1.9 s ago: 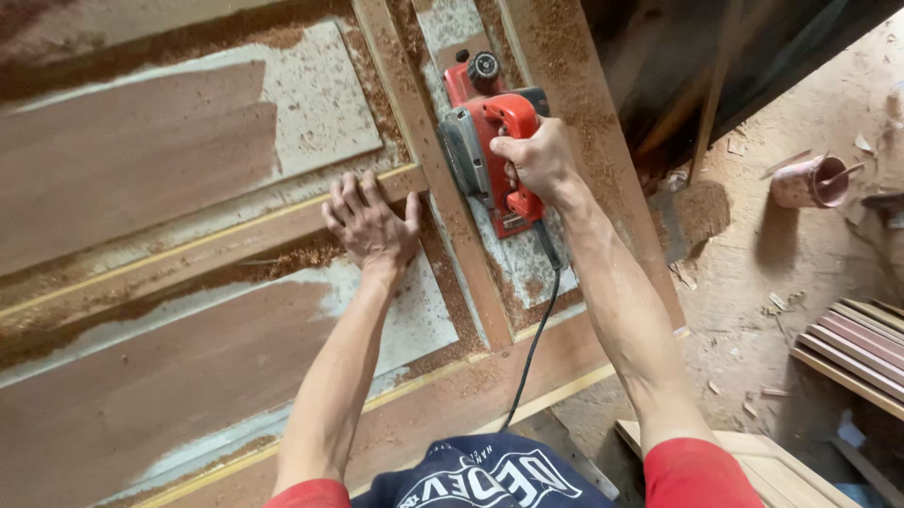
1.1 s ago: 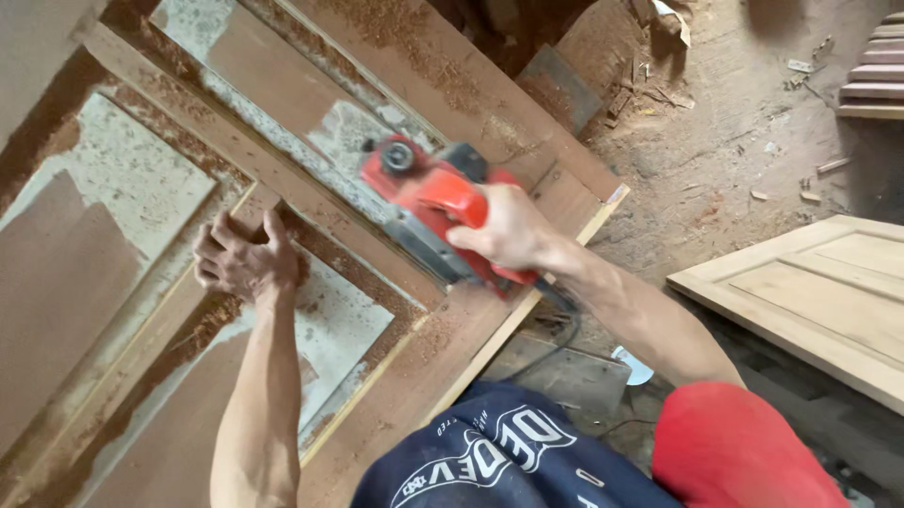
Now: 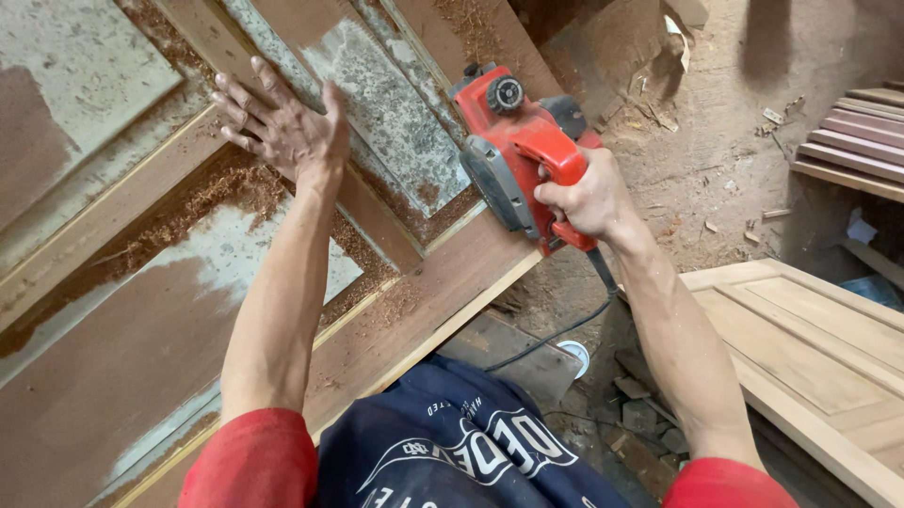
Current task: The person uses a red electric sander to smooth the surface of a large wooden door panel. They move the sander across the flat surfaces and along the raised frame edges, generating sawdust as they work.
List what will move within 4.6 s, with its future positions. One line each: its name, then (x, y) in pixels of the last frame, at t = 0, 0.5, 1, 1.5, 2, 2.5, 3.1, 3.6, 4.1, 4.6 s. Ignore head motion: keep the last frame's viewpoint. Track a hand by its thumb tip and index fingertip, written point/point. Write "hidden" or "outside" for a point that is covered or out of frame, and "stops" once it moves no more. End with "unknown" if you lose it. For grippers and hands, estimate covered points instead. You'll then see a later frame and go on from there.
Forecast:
red electric planer with black cord: (525, 159) (499, 110) (470, 73) outside outside outside outside (560, 169) (631, 245) (592, 173)
left hand: (328, 84)/(248, 60) (334, 87)/(254, 64) (332, 85)/(250, 51) (344, 88)/(267, 52) (345, 95)/(276, 59) (346, 90)/(270, 50) (332, 89)/(285, 68) (330, 86)/(283, 69) (405, 97)/(343, 57) (410, 96)/(341, 56)
right hand: (541, 192)/(546, 185) (511, 129)/(513, 118) (473, 72)/(473, 51) outside outside outside outside (569, 193)/(577, 180) (638, 279)/(646, 269) (603, 204)/(612, 196)

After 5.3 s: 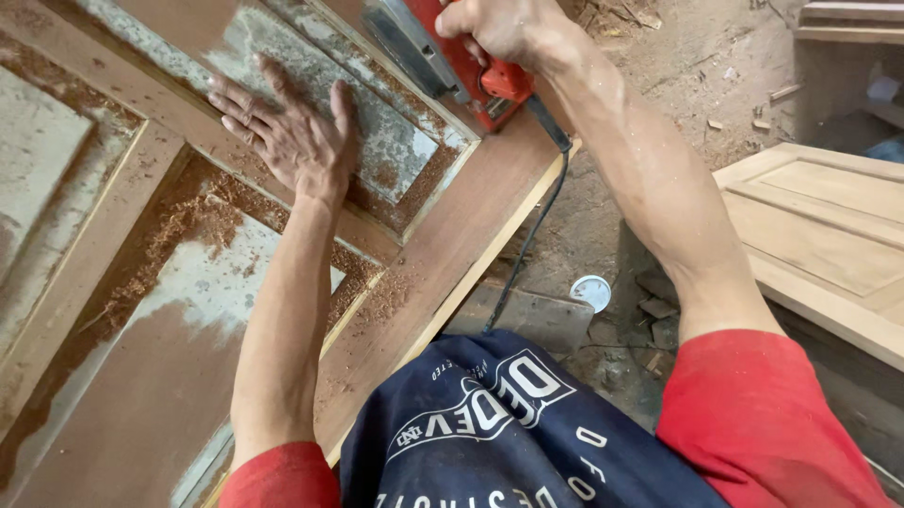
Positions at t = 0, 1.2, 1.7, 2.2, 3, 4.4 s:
red electric planer with black cord: (452, 49) outside hidden hidden (631, 148) outside
left hand: (337, 84)/(254, 56) (340, 69)/(227, 46) (341, 69)/(231, 41) (329, 70)/(252, 43) (318, 61)/(250, 48) (327, 70)/(250, 48)
right hand: (440, 23)/(451, 28) outside unknown

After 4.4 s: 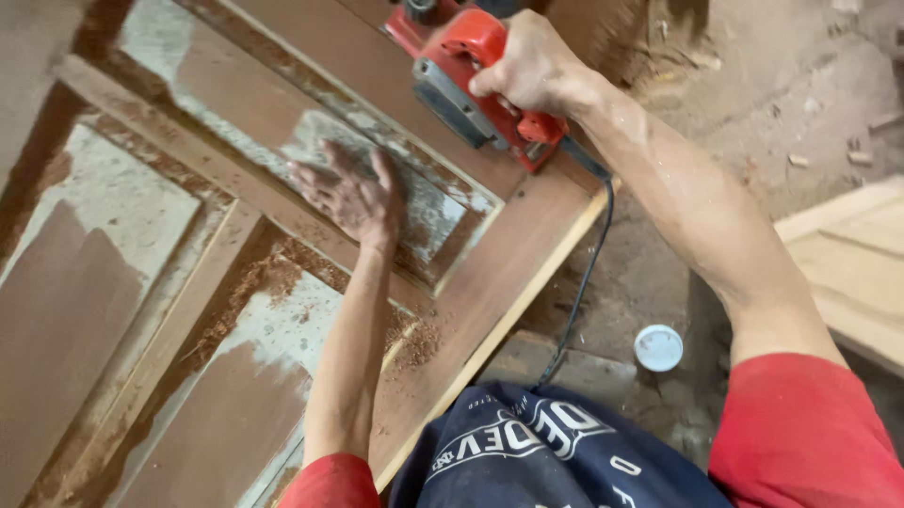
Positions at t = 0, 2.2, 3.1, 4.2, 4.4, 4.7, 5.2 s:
red electric planer with black cord: (473, 78) hidden outside outside outside outside outside
left hand: (374, 150)/(314, 139) outside outside outside outside outside outside

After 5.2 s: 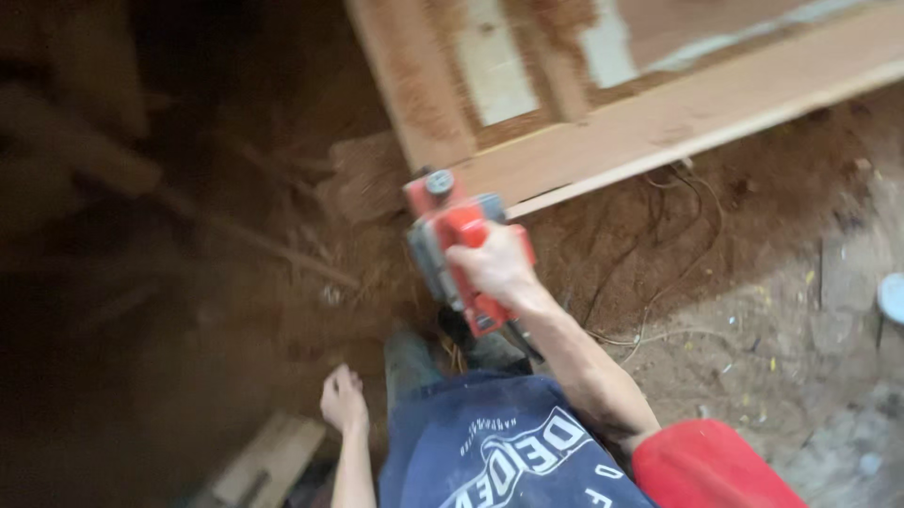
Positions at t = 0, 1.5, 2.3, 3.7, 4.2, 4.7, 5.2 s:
red electric planer with black cord: (463, 251) (381, 102) (365, 55) outside outside (422, 27) (469, 186)
left hand: (343, 367)/(346, 366) (419, 205)/(414, 199) (423, 167)/(410, 166) (401, 94)/(380, 89) (393, 90)/(382, 88) (386, 102)/(384, 103) (388, 98)/(389, 98)
right hand: (451, 253)/(455, 243) (381, 88)/(390, 90) (360, 21)/(366, 32) outside unknown

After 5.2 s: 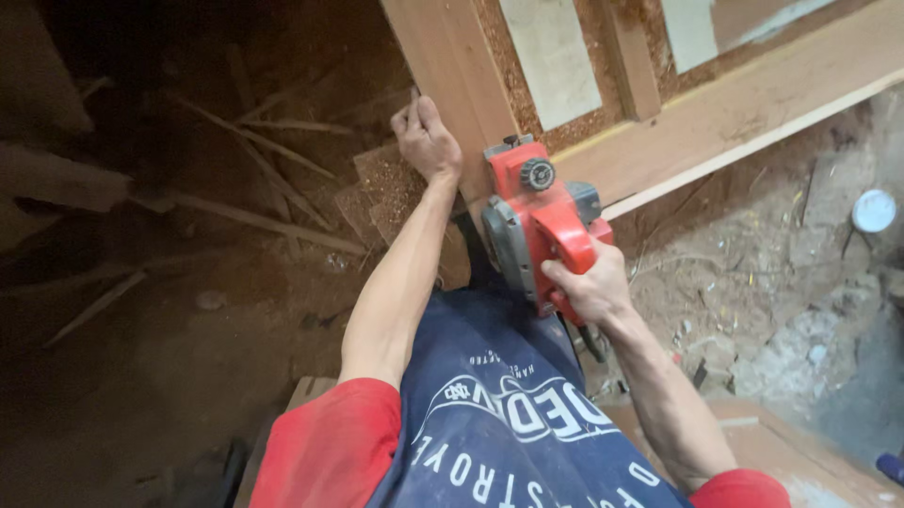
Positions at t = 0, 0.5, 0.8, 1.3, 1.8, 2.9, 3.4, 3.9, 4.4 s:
red electric planer with black cord: (547, 230) (521, 178) (501, 129) (464, 53) outside hidden outside outside (729, 283)
left hand: (426, 101)/(421, 94) (423, 97)/(423, 98) (407, 95)/(421, 110) (427, 112)/(419, 97) (467, 104)/(414, 89) (476, 95)/(411, 83) (467, 101)/(413, 92) (432, 102)/(399, 94) (450, 116)/(421, 95)
right hand: (548, 267)/(554, 258) (522, 198)/(529, 196) (504, 144)/(507, 132) (464, 38)/(465, 28) outside unknown

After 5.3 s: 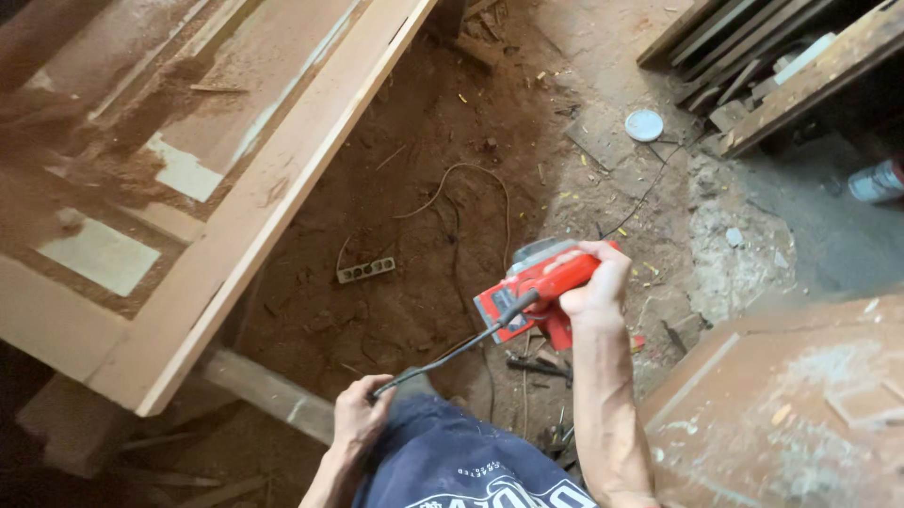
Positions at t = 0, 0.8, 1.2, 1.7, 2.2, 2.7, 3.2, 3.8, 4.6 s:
red electric planer with black cord: (544, 289) (653, 77) outside outside outside outside outside outside outside
left hand: (393, 389)/(389, 377) (451, 99)/(446, 96) (498, 72)/(486, 79) outside outside outside outside outside outside
right hand: (588, 243)/(586, 252) (690, 38)/(685, 43) outside outside outside outside outside outside outside

